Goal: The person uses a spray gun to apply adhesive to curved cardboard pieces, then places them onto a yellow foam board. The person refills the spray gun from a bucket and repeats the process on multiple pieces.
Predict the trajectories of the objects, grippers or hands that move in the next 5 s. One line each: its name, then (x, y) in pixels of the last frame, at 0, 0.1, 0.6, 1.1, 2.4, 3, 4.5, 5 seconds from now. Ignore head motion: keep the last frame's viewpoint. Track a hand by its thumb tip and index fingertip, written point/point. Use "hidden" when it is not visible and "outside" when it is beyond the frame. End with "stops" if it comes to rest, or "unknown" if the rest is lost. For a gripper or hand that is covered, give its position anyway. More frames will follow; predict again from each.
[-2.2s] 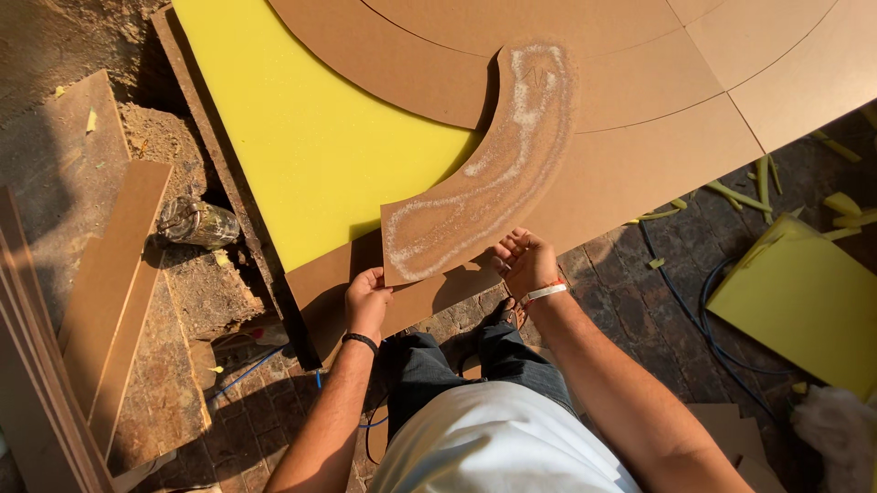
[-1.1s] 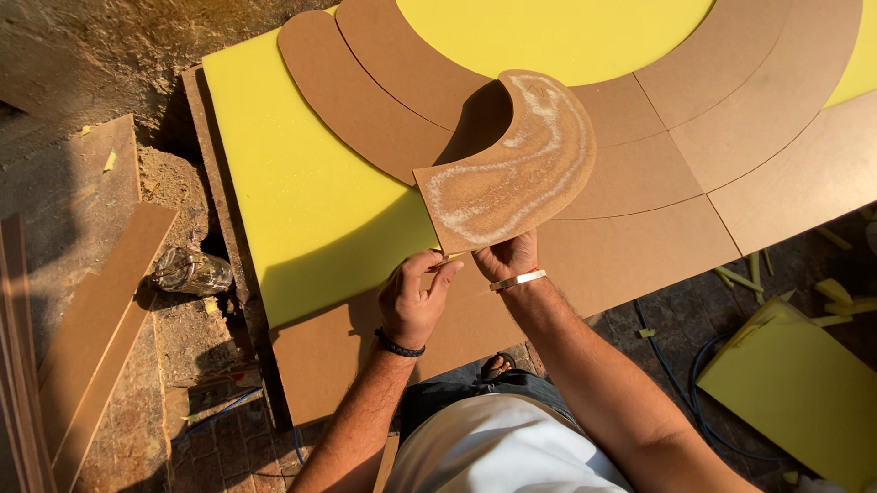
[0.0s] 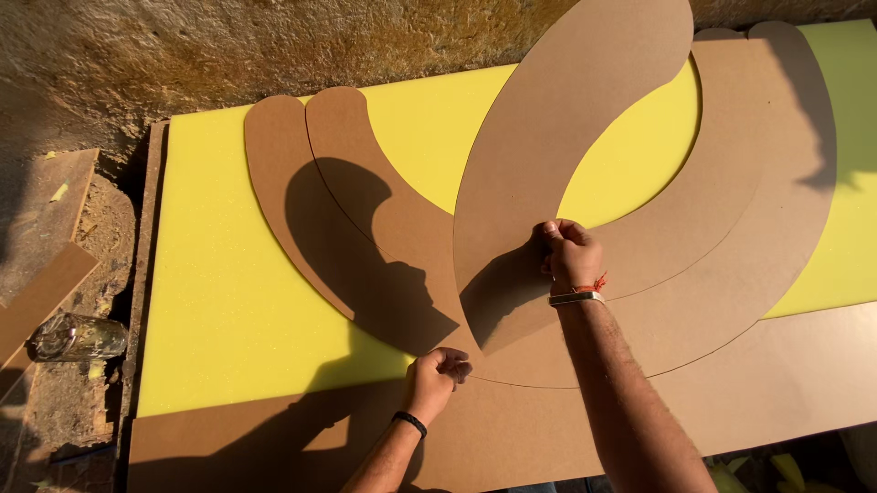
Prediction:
curved cardboard piece: (537, 144) (537, 134) (442, 157) (427, 168) (430, 167) (433, 179) (451, 186) (449, 180)
left hand: (465, 362)/(460, 357) (460, 344)/(459, 335) (449, 281)/(425, 247) (433, 285)/(417, 254) (429, 286)/(417, 257) (427, 284)/(420, 254) (448, 217)/(427, 180) (482, 239)/(475, 208)
right hand: (550, 223)/(546, 229) (565, 212)/(568, 217) (511, 167)/(510, 168) (476, 167)/(483, 170) (476, 168)/(485, 171) (475, 172)/(485, 177) (511, 176)/(519, 166) (521, 251)/(536, 221)

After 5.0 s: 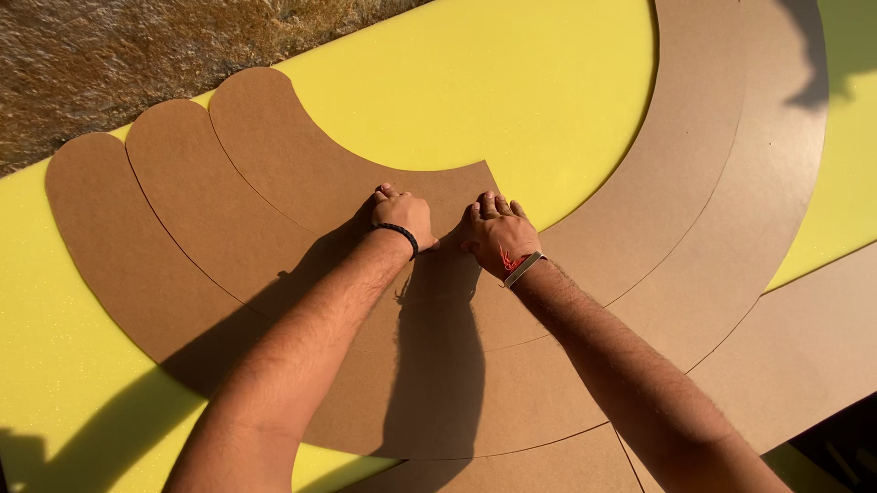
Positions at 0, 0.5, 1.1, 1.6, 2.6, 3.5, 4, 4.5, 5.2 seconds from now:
left hand: (415, 238)/(398, 201) (421, 244)/(397, 206) (444, 382)/(411, 306) outside outside outside outside outside outside
right hand: (464, 246)/(475, 202) (492, 277)/(482, 239) (491, 300)/(502, 253) outside outside outside outside outside outside

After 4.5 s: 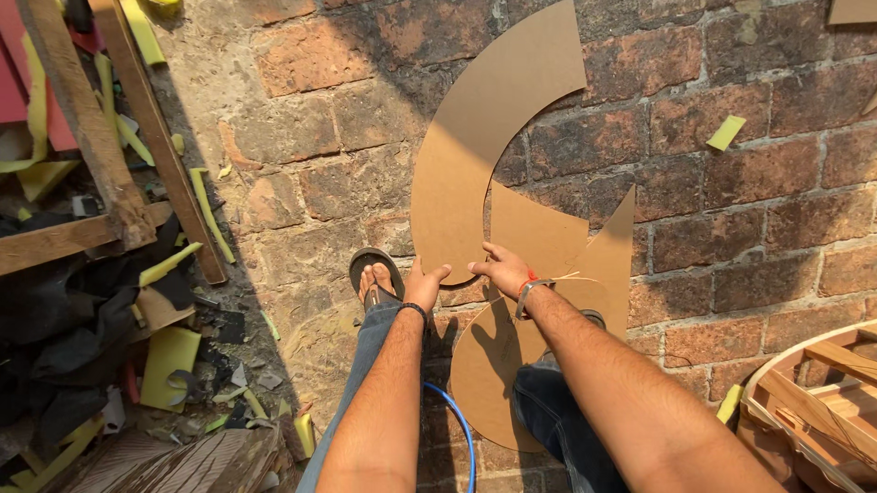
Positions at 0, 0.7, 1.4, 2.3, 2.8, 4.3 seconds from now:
left hand: (453, 257)/(433, 242) (466, 250)/(463, 263) unknown
right hand: (455, 262)/(476, 234) (505, 209)/(504, 200) unknown

